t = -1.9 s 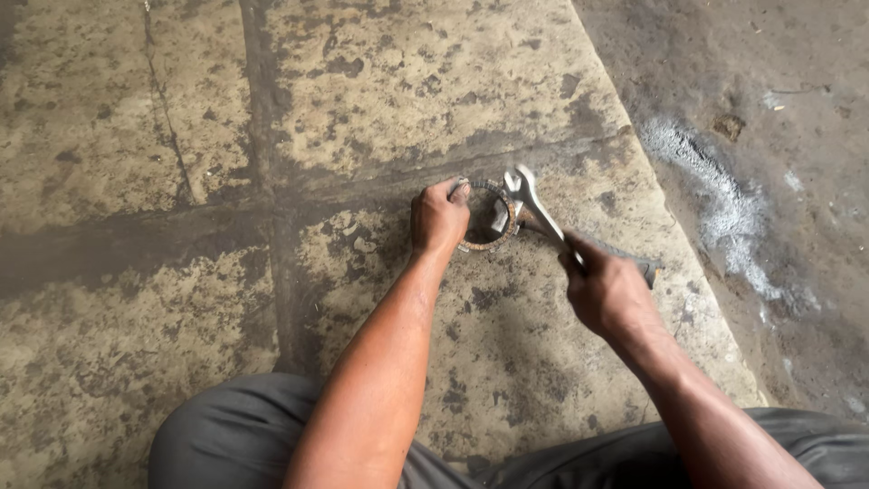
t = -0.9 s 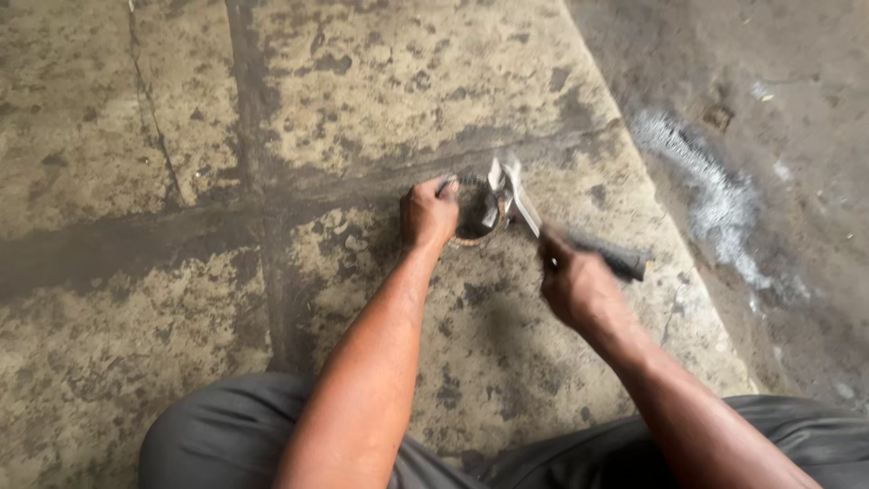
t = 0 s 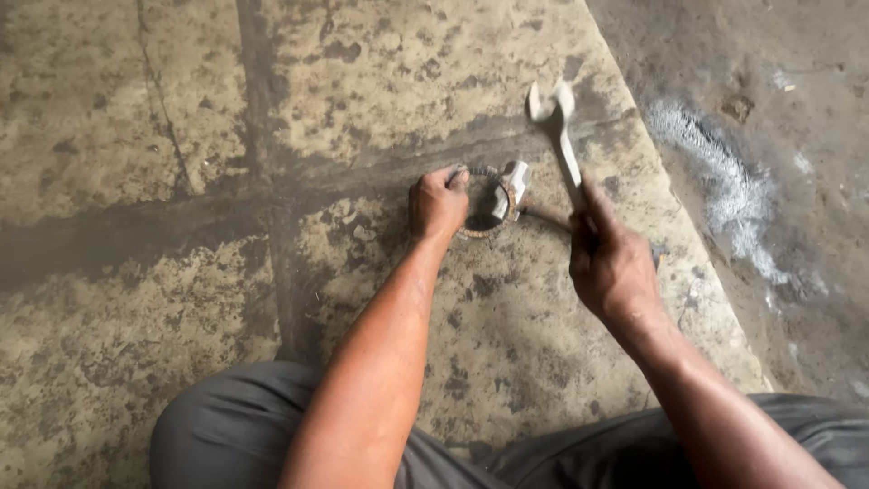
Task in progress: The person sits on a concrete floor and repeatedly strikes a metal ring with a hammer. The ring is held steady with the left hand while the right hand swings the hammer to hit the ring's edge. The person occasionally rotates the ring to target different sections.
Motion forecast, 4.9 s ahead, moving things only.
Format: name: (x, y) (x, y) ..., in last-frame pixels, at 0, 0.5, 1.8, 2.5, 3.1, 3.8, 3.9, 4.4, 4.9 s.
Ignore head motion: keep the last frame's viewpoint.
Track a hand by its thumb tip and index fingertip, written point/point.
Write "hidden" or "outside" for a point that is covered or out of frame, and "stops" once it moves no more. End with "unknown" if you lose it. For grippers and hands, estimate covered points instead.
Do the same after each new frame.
toothed metal ring: (479, 202) (483, 201) (484, 206) (484, 200) (478, 202) (491, 201) (492, 200) (493, 200) (504, 196)
steel open-ended wrench: (570, 170) (541, 203) (579, 173) (560, 183) (573, 216) (578, 196) (573, 198) (569, 215) (569, 222)
left hand: (465, 173)/(460, 167) (469, 173)/(462, 167) (470, 178)/(464, 172) (472, 175)/(463, 168) (467, 178)/(450, 168) (482, 174)/(476, 145) (471, 178)/(454, 147) (483, 214)/(444, 217) (502, 245)/(459, 158)
right hand: (575, 229)/(577, 188) (561, 237)/(555, 212) (581, 223)/(586, 183) (574, 233)/(575, 202) (555, 255)/(589, 244) (558, 239)/(566, 233) (560, 239)/(563, 233) (559, 239)/(563, 243) (558, 242)/(564, 252)

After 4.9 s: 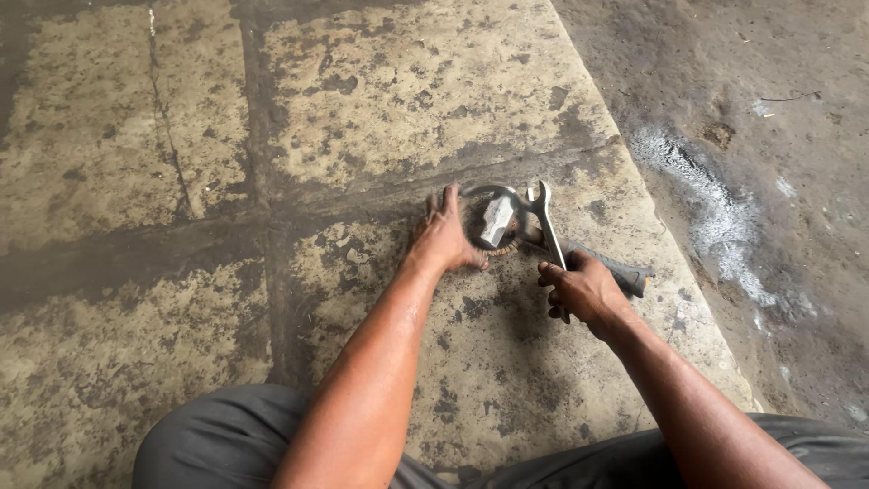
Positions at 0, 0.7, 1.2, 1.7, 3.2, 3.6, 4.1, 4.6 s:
toothed metal ring: (492, 219) (477, 189) stops
steel open-ended wrench: (553, 244) (564, 232) (537, 235) (530, 242) (527, 251) (531, 240) (561, 205) (523, 247)
left hand: (490, 266)/(448, 182) (449, 202)/(446, 200) (457, 203)/(430, 191) (471, 214)/(462, 207) (474, 217)/(460, 208) (472, 216)/(436, 199) (466, 218)/(457, 209) (468, 216)/(453, 204)
right hand: (542, 264)/(549, 273) (563, 255)/(554, 253) (554, 266)/(552, 261) (548, 266)/(549, 263) (541, 270)/(542, 284) (542, 265)/(538, 282) (555, 255)/(547, 275) (543, 267)/(542, 274)

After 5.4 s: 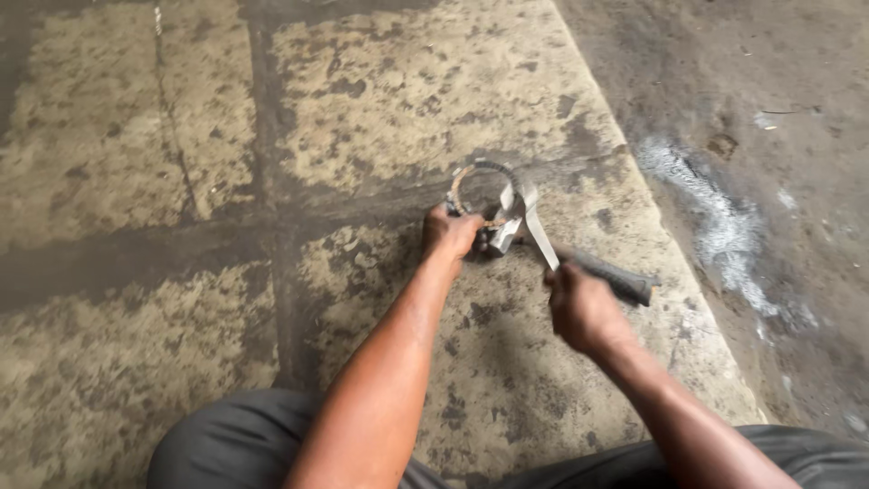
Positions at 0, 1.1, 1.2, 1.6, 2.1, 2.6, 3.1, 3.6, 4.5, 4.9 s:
steel open-ended wrench: (543, 244) (558, 229) (581, 204) (587, 200) (541, 247) (573, 209) (547, 234) (550, 237) (573, 212) (547, 233)
right hand: (553, 266)/(556, 270) (567, 256)/(561, 264) (578, 245)/(573, 258) (569, 248)/(565, 267) (553, 258)/(551, 280) (565, 253)/(564, 262) (560, 248)/(553, 275) (558, 263)/(553, 285) (559, 247)/(570, 249) (561, 257)/(566, 260)

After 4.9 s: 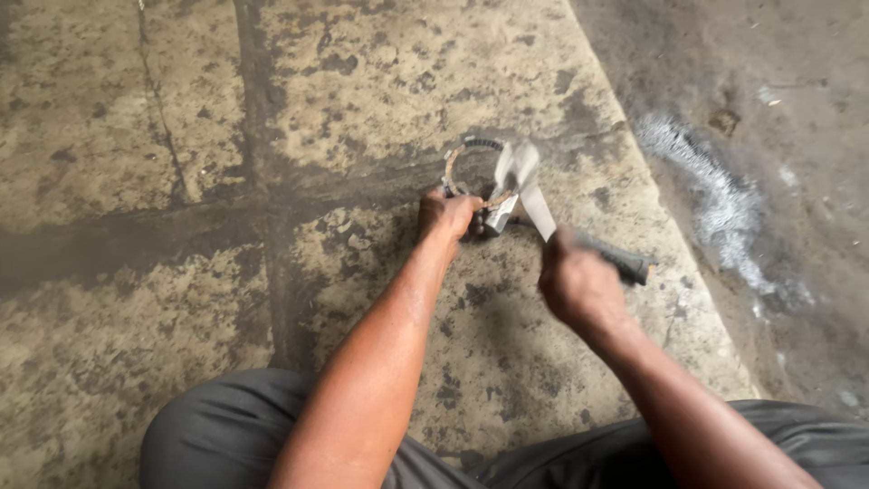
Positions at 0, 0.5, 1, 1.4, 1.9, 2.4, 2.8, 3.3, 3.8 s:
steel open-ended wrench: (540, 217) (548, 213) (540, 214) (536, 232) (561, 216) (560, 212) (547, 224) (559, 233) (543, 216)
left hand: (477, 203)/(466, 200) (480, 202)/(462, 198) (476, 202)/(460, 199) (476, 202)/(462, 200) (480, 201)/(471, 205) (483, 201)/(474, 204) (482, 198)/(476, 204) (470, 204)/(448, 184) (461, 197)/(449, 172)
right hand: (554, 241)/(560, 245) (554, 238)/(559, 243) (554, 242)/(556, 257) (549, 253)/(550, 278) (564, 232)/(560, 255) (562, 236)/(558, 256) (558, 241)/(553, 261) (552, 248)/(552, 252) (567, 254)/(563, 236)

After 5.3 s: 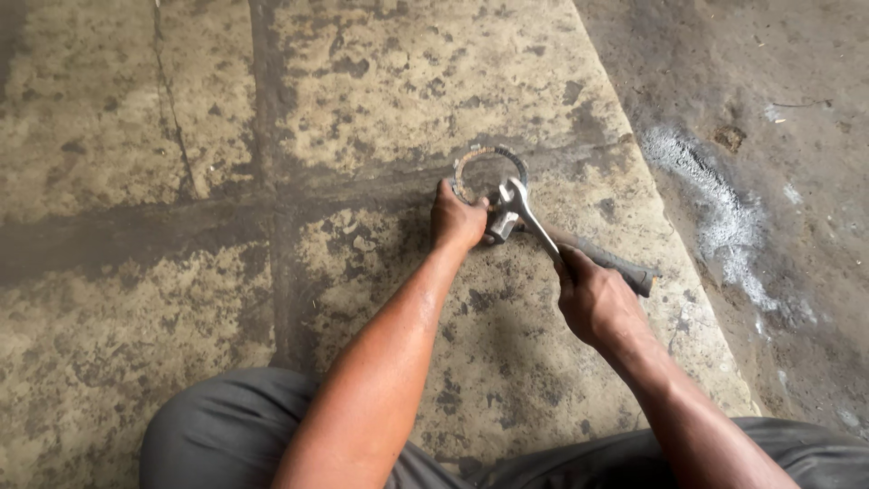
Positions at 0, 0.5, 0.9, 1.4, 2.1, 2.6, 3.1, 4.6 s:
steel open-ended wrench: (539, 235) (558, 205) (566, 202) (566, 204) (557, 202) (536, 233) (568, 190) (533, 234)
right hand: (564, 262)/(558, 255) (570, 247)/(571, 227) (567, 252)/(572, 227) (563, 264)/(566, 229) (554, 263)/(562, 214) (559, 267)/(557, 220) (564, 252)/(564, 220) (557, 267)/(554, 223)

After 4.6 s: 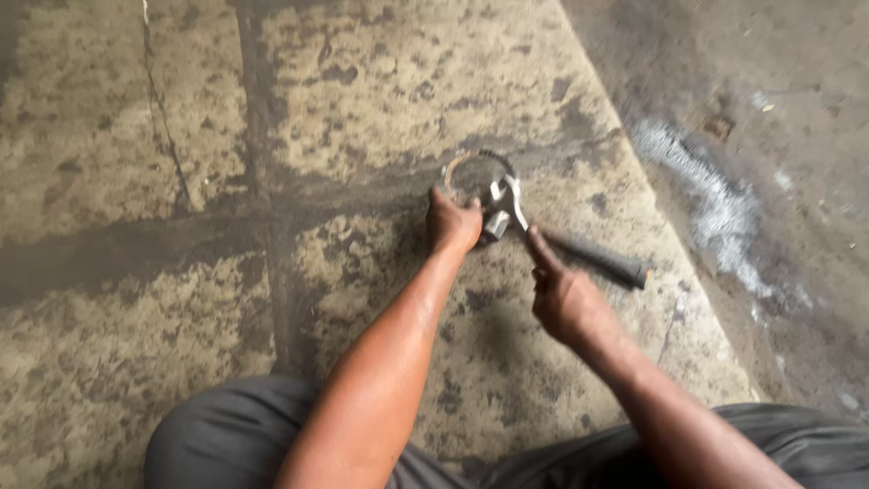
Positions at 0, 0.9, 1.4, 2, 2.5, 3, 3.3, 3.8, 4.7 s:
steel open-ended wrench: (525, 231) (562, 189) (538, 219) (587, 186) (538, 218) (550, 201) (530, 233) (569, 187) (534, 228)
left hand: (478, 198)/(432, 184) (473, 197)/(450, 182) (475, 198)/(440, 177) (475, 191)/(439, 172) (475, 193)/(443, 174) (479, 194)/(443, 174) (470, 204)/(435, 189) (473, 194)/(440, 177) (475, 196)/(441, 179)
right hand: (551, 263)/(546, 219) (568, 256)/(571, 217) (555, 262)/(554, 230) (579, 261)/(581, 220) (564, 250)/(560, 210) (559, 254)/(564, 208) (550, 264)/(550, 223) (571, 246)/(576, 202) (559, 261)/(557, 215)

